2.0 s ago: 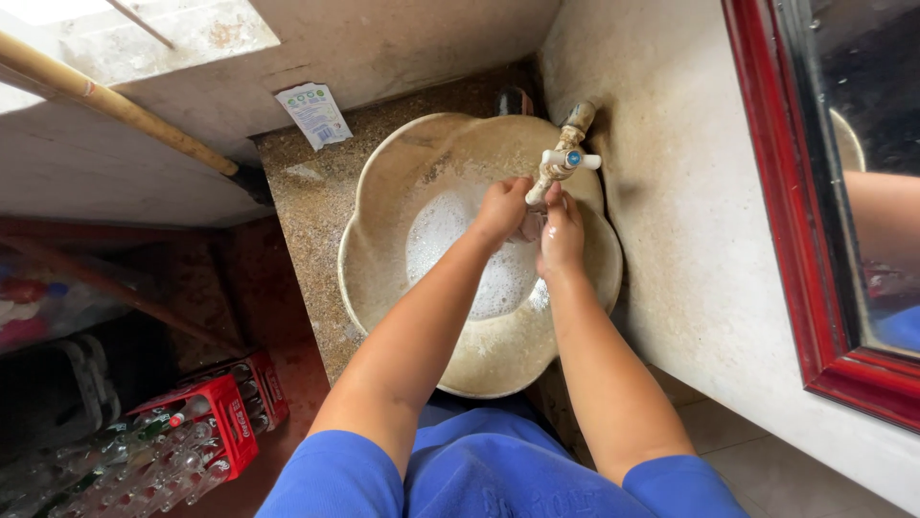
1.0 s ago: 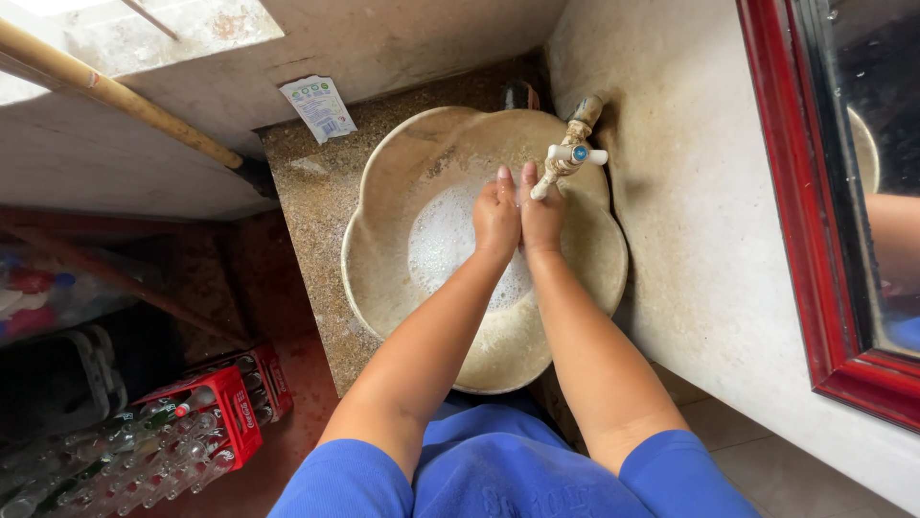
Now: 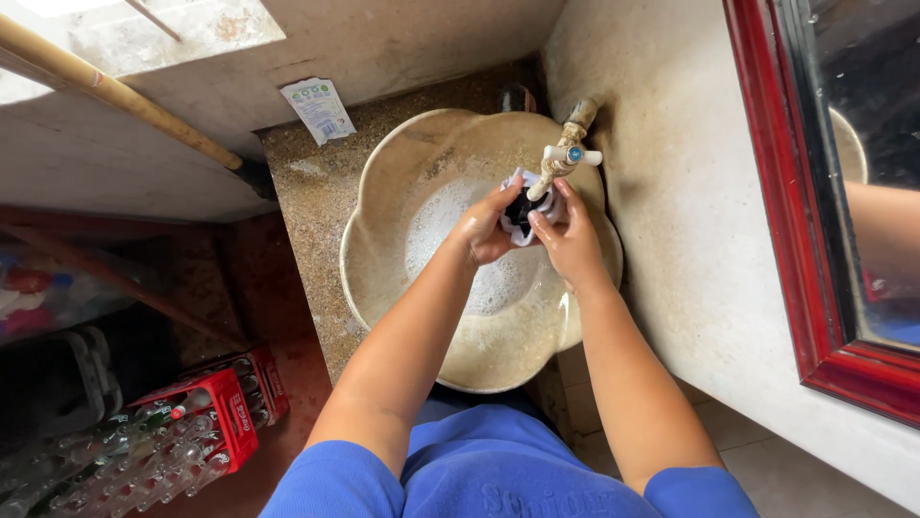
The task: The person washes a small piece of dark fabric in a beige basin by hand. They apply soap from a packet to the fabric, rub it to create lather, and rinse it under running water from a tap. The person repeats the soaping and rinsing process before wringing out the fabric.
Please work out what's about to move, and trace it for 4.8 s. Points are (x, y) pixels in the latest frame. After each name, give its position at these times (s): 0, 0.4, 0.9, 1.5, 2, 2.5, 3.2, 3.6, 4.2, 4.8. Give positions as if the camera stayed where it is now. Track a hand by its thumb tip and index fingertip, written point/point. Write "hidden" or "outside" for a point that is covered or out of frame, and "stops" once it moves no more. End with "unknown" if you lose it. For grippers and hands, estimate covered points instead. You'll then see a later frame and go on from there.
black and white wet fabric: (526, 210) (512, 192) (510, 193) (505, 173) (516, 201) (514, 191) (504, 198) (529, 204) (585, 119) (587, 96)
white cross tap handle with blue cap: (574, 154) (574, 154) (574, 154) (574, 154) (574, 154) (574, 154) (574, 154) (568, 130) hidden hidden
left hand: (515, 173)/(524, 182) (486, 163)/(494, 164) (491, 168)/(486, 161) (480, 179)/(486, 170) (481, 183)/(506, 165) (461, 150)/(493, 136) (509, 160)/(524, 156) (539, 163)/(535, 174) (615, 64)/(585, 73) (595, 31)/(590, 37)
right hand: (525, 215)/(549, 185) (521, 174)/(542, 168) (541, 174)/(533, 158) (496, 200)/(500, 177) (511, 185)/(516, 174) (561, 168)/(533, 156) (491, 213)/(506, 191) (565, 145)/(577, 114) (635, 98)/(605, 119) (612, 96)/(607, 91)

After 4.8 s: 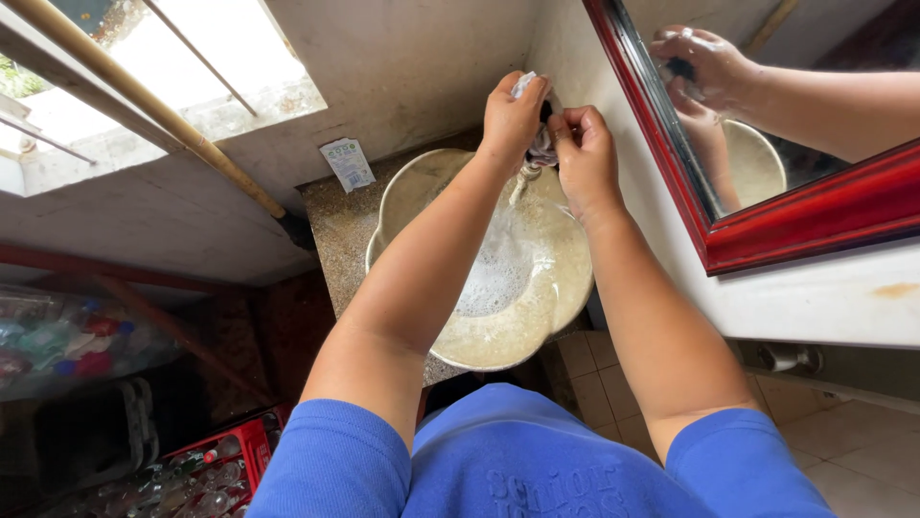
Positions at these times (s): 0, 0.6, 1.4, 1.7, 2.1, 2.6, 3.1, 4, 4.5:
black and white wet fabric: (540, 127) (449, 211) (448, 248) (431, 251) (445, 264) (439, 263) (427, 247) (441, 246) (465, 256)
left hand: (537, 81)/(539, 87) (423, 161)/(431, 179) (407, 225)/(422, 234) (393, 232)/(406, 227) (431, 261)/(421, 247) (423, 255)/(417, 238) (386, 230)/(409, 234) (430, 245)/(421, 232) (448, 252)/(433, 224)
right hand: (556, 124)/(553, 121) (517, 162)/(536, 149) (483, 214)/(485, 226) (458, 216)/(448, 235) (464, 266)/(462, 236) (472, 259)/(454, 264) (464, 268)/(440, 278) (457, 216)/(443, 215) (438, 241)/(468, 235)

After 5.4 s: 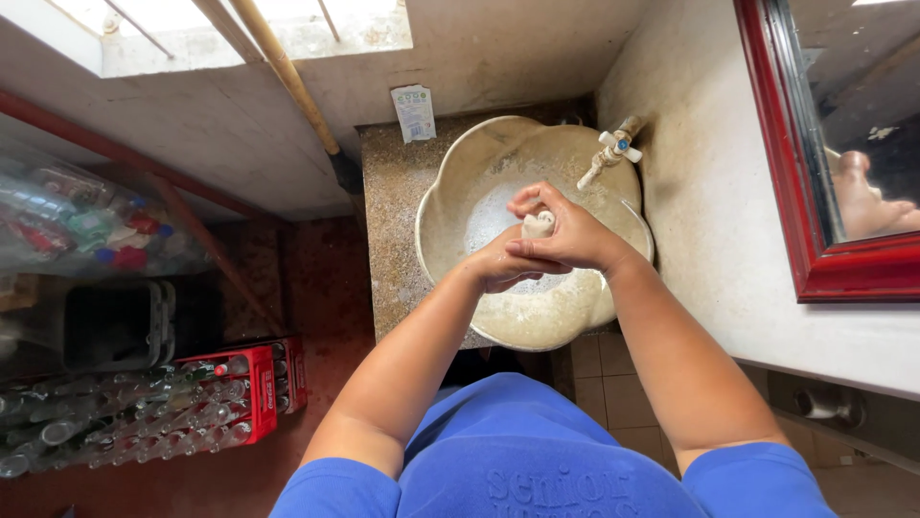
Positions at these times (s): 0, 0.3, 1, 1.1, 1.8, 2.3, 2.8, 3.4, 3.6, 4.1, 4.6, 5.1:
black and white wet fabric: (538, 226) (540, 227) (537, 253) (536, 255) (534, 215) (537, 235) (544, 242) (560, 235) (558, 240) (535, 202) (498, 218) (527, 289)
left hand: (559, 268)/(557, 243) (567, 271)/(566, 242) (571, 273)/(561, 262) (568, 274)/(557, 261) (553, 250)/(539, 224) (529, 248)/(530, 238) (537, 231)/(534, 232) (558, 214)/(552, 214) (561, 214)/(557, 215) (522, 235)/(513, 200) (505, 246)/(488, 233) (523, 264)/(528, 290)
right hand: (510, 249)/(522, 210) (516, 235)/(504, 219) (528, 189)/(519, 207) (531, 188)/(521, 207) (547, 214)/(538, 182) (548, 245)/(536, 198) (540, 252)/(549, 245) (558, 264)/(554, 256) (552, 272)/(553, 259) (573, 250)/(564, 226) (545, 252)/(558, 231) (546, 260)/(523, 261)

